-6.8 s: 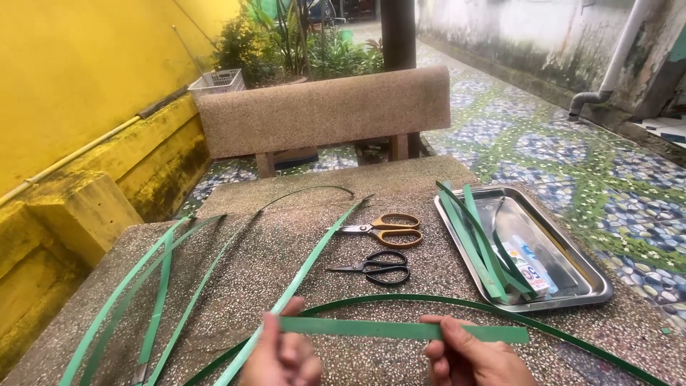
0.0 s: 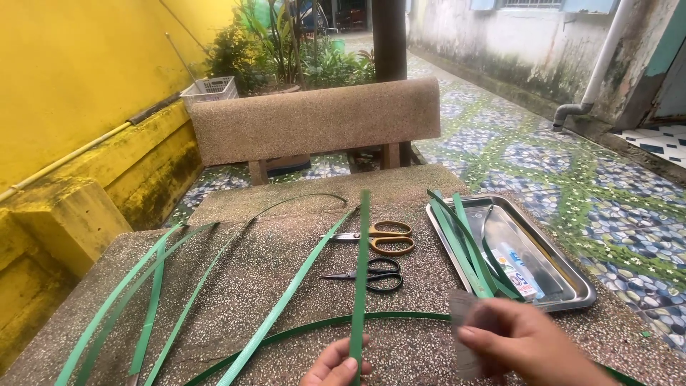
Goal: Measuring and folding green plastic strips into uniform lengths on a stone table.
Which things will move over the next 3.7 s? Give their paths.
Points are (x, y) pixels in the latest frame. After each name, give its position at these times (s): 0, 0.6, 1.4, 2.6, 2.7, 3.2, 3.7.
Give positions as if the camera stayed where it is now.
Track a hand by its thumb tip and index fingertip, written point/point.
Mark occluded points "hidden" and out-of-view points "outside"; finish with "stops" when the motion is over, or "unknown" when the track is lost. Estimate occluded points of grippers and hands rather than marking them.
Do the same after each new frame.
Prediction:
clear plastic protractor: (472, 333) (415, 361) (398, 372) (398, 369) (398, 368) (397, 368) (396, 374)
left hand: (355, 364)/(367, 340) (363, 357)/(365, 335) (376, 377)/(376, 338) outside/(381, 347) outside/(380, 347) outside/(380, 347) (367, 360)/(378, 345)
right hand: (460, 336)/(468, 346) (399, 369)/(396, 352) (390, 380)/(376, 351) (384, 380)/(378, 365) (384, 380)/(378, 366) (383, 379)/(377, 364) (382, 384)/(381, 375)

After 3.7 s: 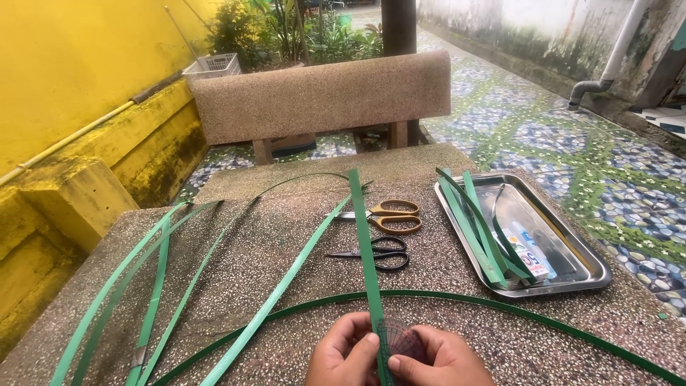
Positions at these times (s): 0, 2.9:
short green plastic strip: (371, 284) (405, 307)
clear plastic protractor: (403, 352) (423, 323)
left hand: (374, 337)/(385, 323) (388, 359)/(403, 342)
right hand: (389, 360)/(387, 352) (406, 330)/(407, 325)

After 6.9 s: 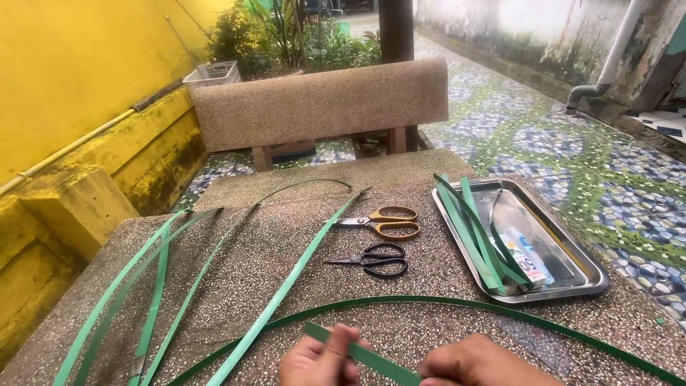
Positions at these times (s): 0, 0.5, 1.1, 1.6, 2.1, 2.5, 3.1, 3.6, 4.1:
short green plastic strip: (405, 376) (407, 381) (368, 373) (411, 359) stops
green plastic strip with metal clip: (153, 311) (153, 311) (153, 311) (153, 311) (153, 311) (153, 311) (168, 306) (266, 322) (439, 330)
left hand: (349, 325)/(365, 339) (392, 384)/(380, 350) (315, 359)/(289, 380) (266, 331)/(260, 335) (180, 327)/(179, 310) (208, 309)/(189, 306) (157, 346)/(147, 349) (262, 312)/(282, 305) unknown

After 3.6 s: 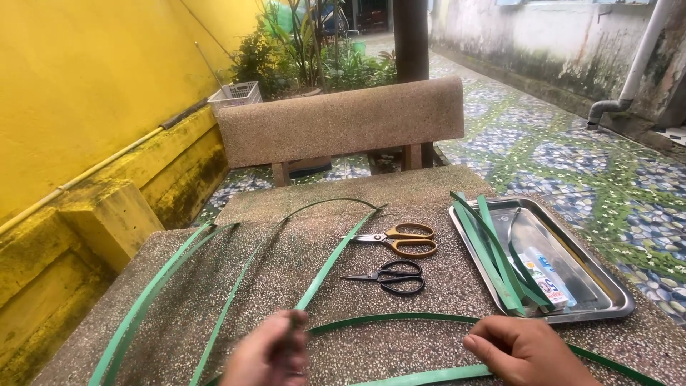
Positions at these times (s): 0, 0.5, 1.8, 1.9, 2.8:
green plastic strip with metal clip: (292, 332) (458, 347) (473, 346) (484, 341) (185, 318)
right hand: (465, 342)/(470, 356) (458, 334)/(445, 339) (473, 357)/(454, 344) (465, 361)/(443, 337) (467, 355)/(439, 320)

